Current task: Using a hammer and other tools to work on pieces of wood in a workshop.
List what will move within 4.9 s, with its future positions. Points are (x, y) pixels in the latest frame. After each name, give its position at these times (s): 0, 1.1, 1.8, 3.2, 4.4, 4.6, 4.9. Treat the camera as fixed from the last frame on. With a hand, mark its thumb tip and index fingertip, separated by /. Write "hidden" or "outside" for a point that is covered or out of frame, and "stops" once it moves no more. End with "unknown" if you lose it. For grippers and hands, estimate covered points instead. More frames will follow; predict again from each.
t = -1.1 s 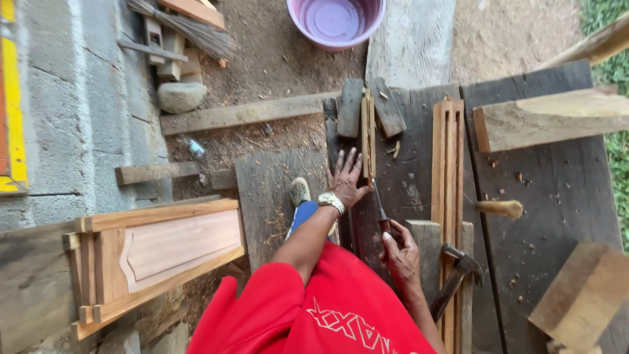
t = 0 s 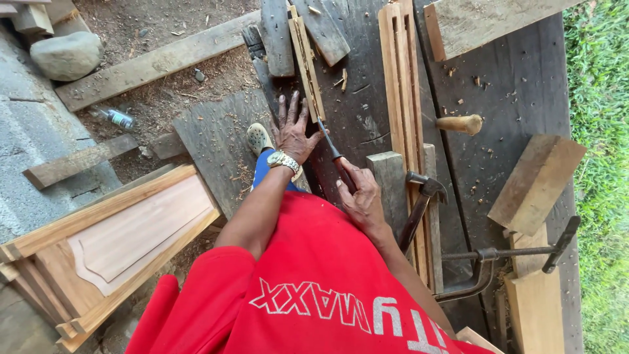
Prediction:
chisel with dark red handle: (337, 158) (338, 158) (335, 153) (345, 54) (329, 136) (326, 124) (324, 125)
right hand: (341, 182)/(343, 159) (338, 177)/(343, 155) (338, 176)/(340, 155) (342, 97)/(353, 70) (329, 154)/(336, 134) (327, 152)/(333, 133) (323, 149)/(330, 130)

